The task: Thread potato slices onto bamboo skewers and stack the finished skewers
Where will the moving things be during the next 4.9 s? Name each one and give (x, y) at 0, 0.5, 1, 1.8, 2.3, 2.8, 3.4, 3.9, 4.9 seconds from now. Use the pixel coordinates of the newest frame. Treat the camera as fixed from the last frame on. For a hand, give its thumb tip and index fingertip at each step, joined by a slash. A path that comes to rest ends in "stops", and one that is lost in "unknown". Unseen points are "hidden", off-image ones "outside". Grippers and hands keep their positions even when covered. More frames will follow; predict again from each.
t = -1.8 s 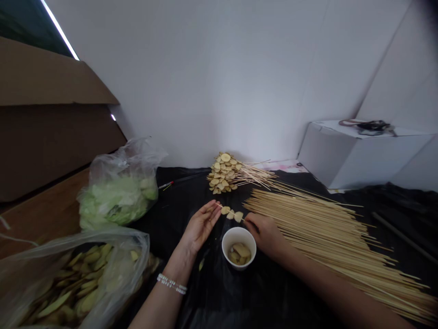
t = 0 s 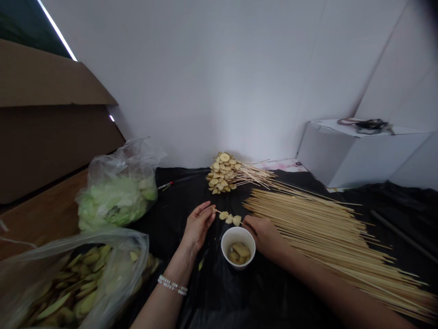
left hand: (213, 208)/(210, 203) (214, 208)/(210, 203) (216, 208)/(211, 205) (217, 206)/(216, 209) (219, 208)/(218, 209) (220, 209)/(219, 206) (218, 208)/(214, 206) (219, 209)/(215, 205) (224, 211)/(220, 205)

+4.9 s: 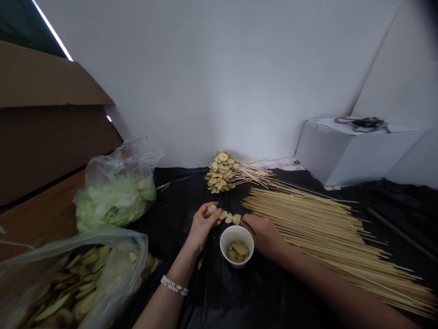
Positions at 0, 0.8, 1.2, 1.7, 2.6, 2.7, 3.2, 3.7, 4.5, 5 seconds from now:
left hand: (223, 210)/(219, 204) (224, 211)/(217, 201) (220, 208)/(211, 198) (221, 210)/(213, 199) (222, 210)/(217, 202) stops

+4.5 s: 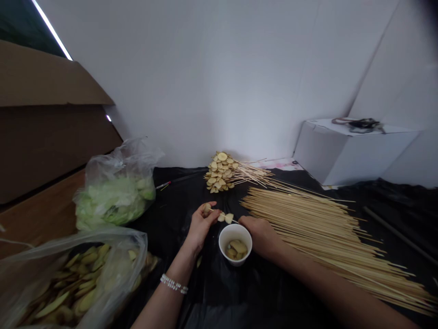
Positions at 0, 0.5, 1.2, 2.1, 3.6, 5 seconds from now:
bamboo skewer with potato slices: (229, 218) (229, 218) (230, 216) (229, 216) (231, 216) (243, 195)
small potato slice: (207, 209) (207, 209) (207, 205) (208, 205) (208, 204) (224, 187)
left hand: (221, 210)/(216, 203) (221, 210)/(216, 204) (219, 207)/(214, 200) (208, 201)/(214, 202) (214, 206)/(213, 209) (214, 207)/(221, 213)
right hand: (239, 229)/(241, 231) (239, 229)/(241, 231) (240, 224)/(242, 230) (240, 222)/(242, 231) (241, 223)/(244, 231) (257, 201)/(254, 204)

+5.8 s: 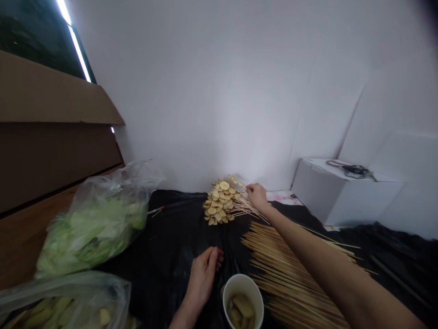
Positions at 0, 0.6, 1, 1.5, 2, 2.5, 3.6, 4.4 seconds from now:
right hand: (249, 189)/(245, 189) (262, 200)/(257, 201) (283, 234)/(278, 234) (282, 263)/(280, 270) (280, 266)/(275, 267) (277, 261)/(274, 264) (277, 259)/(279, 268) (282, 269)/(284, 278)

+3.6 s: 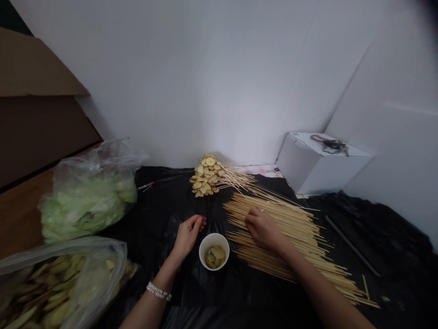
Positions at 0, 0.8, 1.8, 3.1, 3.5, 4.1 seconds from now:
left hand: (203, 217)/(206, 221) (203, 218)/(207, 221) (96, 260)/(112, 253) unknown

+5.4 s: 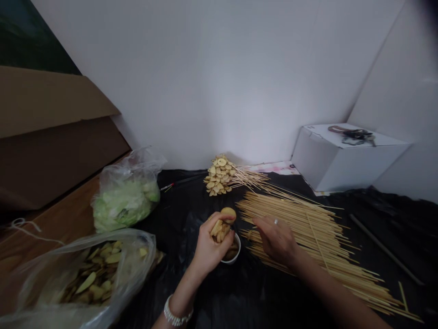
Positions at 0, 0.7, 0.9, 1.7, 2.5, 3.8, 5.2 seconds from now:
bare bamboo skewer: (268, 238) (270, 241) (271, 243) (269, 235) (261, 236) (278, 247) (282, 194)
handful of potato slices: (222, 227) (228, 229) (230, 235) (229, 241) (227, 244) stops
round potato slice: hidden (257, 247) (257, 247) hidden hidden (243, 244) hidden
pale potato slice: hidden hidden hidden hidden (188, 263) (227, 248) (220, 210)
left hand: (234, 232)/(234, 221) (240, 233)/(240, 233) (243, 239)/(241, 240) (235, 230)/(238, 233) (205, 260)/(199, 263) (230, 234)/(237, 241) (220, 209)/(221, 207)
right hand: (261, 230)/(251, 221) (262, 245)/(263, 243) (265, 249)/(264, 247) (255, 234)/(260, 235) (249, 230)/(253, 234) (254, 258)/(245, 254) (267, 195)/(265, 193)

